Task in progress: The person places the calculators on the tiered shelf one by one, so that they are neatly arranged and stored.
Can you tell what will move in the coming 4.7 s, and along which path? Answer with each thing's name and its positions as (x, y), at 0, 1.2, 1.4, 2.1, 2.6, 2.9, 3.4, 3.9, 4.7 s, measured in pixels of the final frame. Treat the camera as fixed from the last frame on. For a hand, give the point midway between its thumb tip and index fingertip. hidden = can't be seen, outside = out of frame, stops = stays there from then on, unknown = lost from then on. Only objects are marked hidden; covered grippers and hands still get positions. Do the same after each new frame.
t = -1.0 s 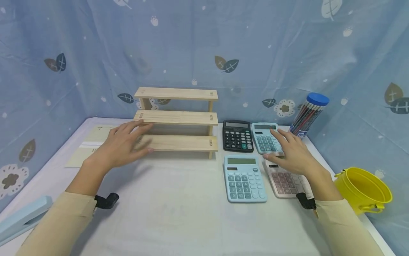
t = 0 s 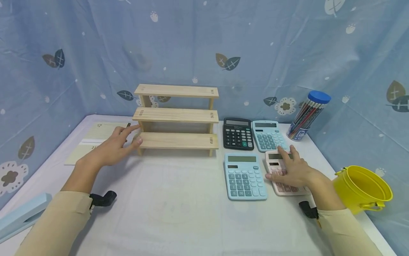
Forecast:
pink calculator: (288, 174) (283, 162) (279, 157) (271, 136) (262, 126) (251, 122) (235, 110) (216, 100) (193, 88)
right hand: (276, 162) (282, 152) (279, 146) (274, 125) (265, 115) (255, 110) (238, 98) (217, 91) (193, 80)

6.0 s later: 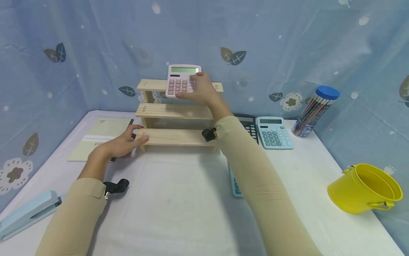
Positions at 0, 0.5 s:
pink calculator: (183, 81) (170, 80)
right hand: (184, 85) (173, 84)

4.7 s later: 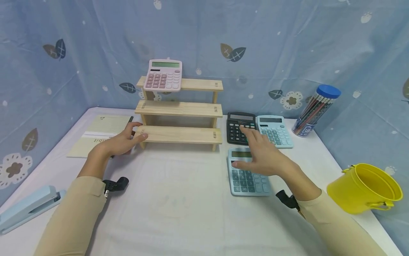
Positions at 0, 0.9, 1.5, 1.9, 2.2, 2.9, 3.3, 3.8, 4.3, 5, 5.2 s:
light blue calculator: (249, 171) (249, 171) (249, 171) (251, 170) (250, 169) (250, 145) (242, 130) (229, 108) (215, 95) (203, 81) (203, 77)
right hand: (238, 146) (237, 163) (239, 168) (247, 169) (251, 167) (252, 146) (244, 131) (229, 108) (213, 96) (199, 84) (197, 82)

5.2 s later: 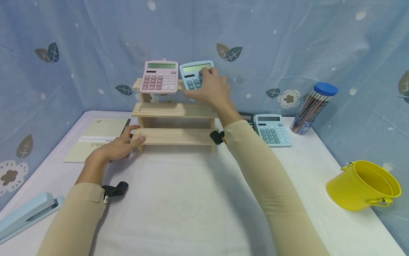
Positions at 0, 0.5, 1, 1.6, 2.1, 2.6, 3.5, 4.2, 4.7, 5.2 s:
right hand: (194, 83) (193, 82) (192, 83) (191, 81) (193, 78) (206, 82) (232, 96) (252, 109) (262, 118) (265, 122)

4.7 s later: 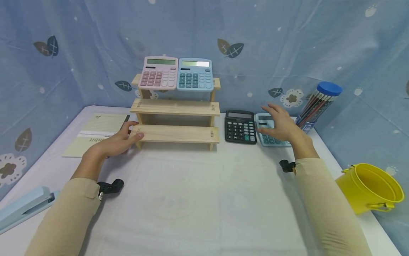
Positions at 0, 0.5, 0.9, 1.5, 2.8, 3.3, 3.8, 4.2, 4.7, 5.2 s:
light blue calculator: (273, 130) (273, 130) (273, 130) (273, 129) (275, 126) (275, 124) (268, 121) (257, 119) (239, 120) (218, 120)
right hand: (262, 118) (266, 121) (269, 125) (268, 128) (274, 123) (274, 124) (266, 124) (256, 121) (239, 124) (221, 127)

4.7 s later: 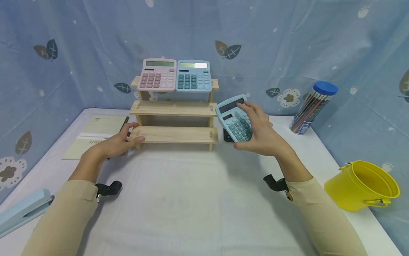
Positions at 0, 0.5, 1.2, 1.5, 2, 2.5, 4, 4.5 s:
light blue calculator: (237, 119) (218, 120) (202, 122) (195, 119) (180, 116) (171, 110) (154, 102) (153, 102)
right hand: (237, 124) (219, 127) (203, 128) (196, 125) (181, 119) (172, 114) (158, 106) (155, 106)

